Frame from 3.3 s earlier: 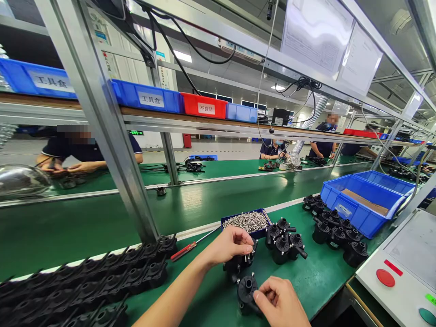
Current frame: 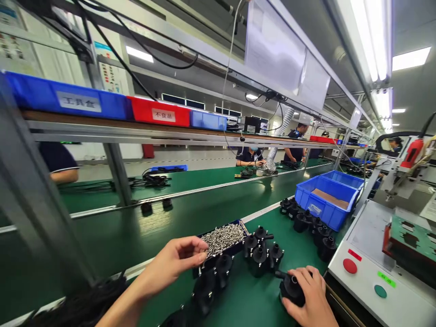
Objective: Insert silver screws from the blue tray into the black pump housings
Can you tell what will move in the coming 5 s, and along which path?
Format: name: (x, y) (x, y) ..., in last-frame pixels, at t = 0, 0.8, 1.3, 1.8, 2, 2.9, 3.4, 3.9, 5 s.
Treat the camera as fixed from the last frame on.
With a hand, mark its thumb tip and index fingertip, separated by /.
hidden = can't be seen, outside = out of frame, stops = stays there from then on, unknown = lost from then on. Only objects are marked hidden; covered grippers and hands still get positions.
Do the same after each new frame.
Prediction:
black pump housing: (292, 289) (238, 297) stops
bunch of silver screws: (204, 252) (228, 279) (228, 279) (230, 279) (231, 279) (232, 279) (223, 277) hidden hidden
left hand: (209, 256)/(205, 253) (235, 282)/(232, 273) (239, 280)/(233, 274) (239, 284)/(235, 274) (239, 285)/(236, 273) (241, 280)/(238, 249) (225, 279)/(233, 258) (224, 298)/(235, 264) (220, 303)/(240, 255)
right hand: (288, 299)/(287, 275) (230, 298)/(234, 288) (256, 278)/(251, 281) (256, 282)/(249, 281) (258, 282)/(250, 280) (239, 286)/(231, 281) (242, 268)/(240, 281) (242, 269)/(250, 282) (229, 232)/(229, 236)

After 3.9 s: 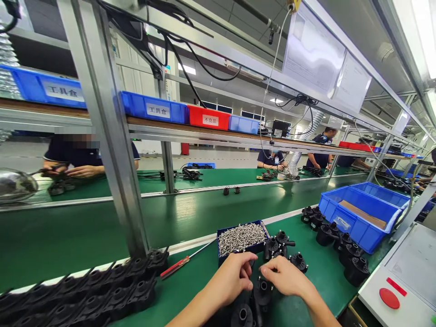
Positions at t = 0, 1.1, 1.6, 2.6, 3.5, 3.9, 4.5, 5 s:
bunch of silver screws: hidden hidden hidden hidden (227, 234) (246, 254) (247, 260) (248, 261)
left hand: (249, 292)/(259, 262) (245, 295)/(263, 254) (249, 305)/(265, 261) (231, 245)/(237, 239) (236, 228)/(233, 228) (251, 251)/(248, 248) (253, 256)/(251, 252) (251, 251)/(247, 251)
right hand: (266, 269)/(273, 284) (254, 230)/(253, 234) (273, 295)/(271, 296) (267, 300)/(272, 297) (273, 278)/(275, 288) (254, 266)/(251, 258) (252, 263)/(246, 263) (259, 266)/(255, 270)

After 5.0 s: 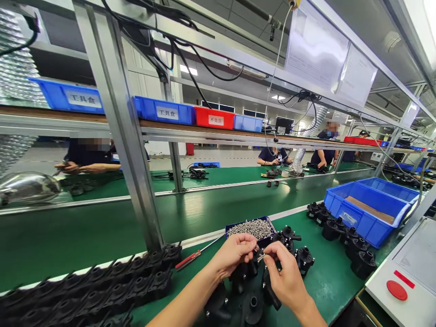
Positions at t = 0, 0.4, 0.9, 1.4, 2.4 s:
bunch of silver screws: (257, 253) (244, 274) hidden hidden hidden
left hand: (260, 244)/(256, 245) (244, 276)/(247, 275) (240, 291)/(245, 285) (241, 311)/(243, 301) (249, 318)/(244, 306)
right hand: (267, 258)/(264, 261) (262, 283)/(258, 289) (257, 282)/(258, 289) (272, 295)/(268, 302) (264, 315)/(256, 291)

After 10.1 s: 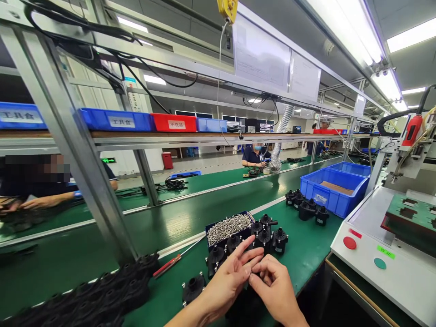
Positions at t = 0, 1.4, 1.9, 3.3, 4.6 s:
black pump housing: (253, 300) (253, 300) (253, 300) (253, 300) (249, 281)
bunch of silver screws: hidden hidden hidden (228, 227) (234, 264)
left hand: (254, 268)/(254, 237) (227, 244)/(235, 243) (219, 234)/(229, 231) (229, 227)/(232, 230) (235, 283)/(242, 267)
right hand: (250, 274)/(250, 278) (273, 279)/(266, 275) (261, 258)/(257, 260) (257, 265)/(242, 254) (253, 279)/(244, 282)

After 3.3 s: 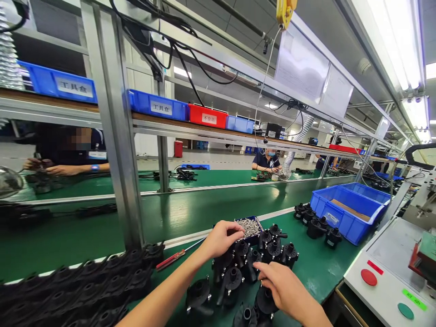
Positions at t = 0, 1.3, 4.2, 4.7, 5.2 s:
black pump housing: (266, 300) (263, 301) (264, 310) stops
bunch of silver screws: (241, 233) (247, 277) hidden (253, 249) (256, 259)
left hand: (243, 233)/(244, 237) (247, 300)/(254, 281) unknown
right hand: (268, 282)/(254, 267) (265, 299)/(254, 299) (262, 262)/(254, 264) (265, 281)/(256, 271) (260, 319)/(251, 300)

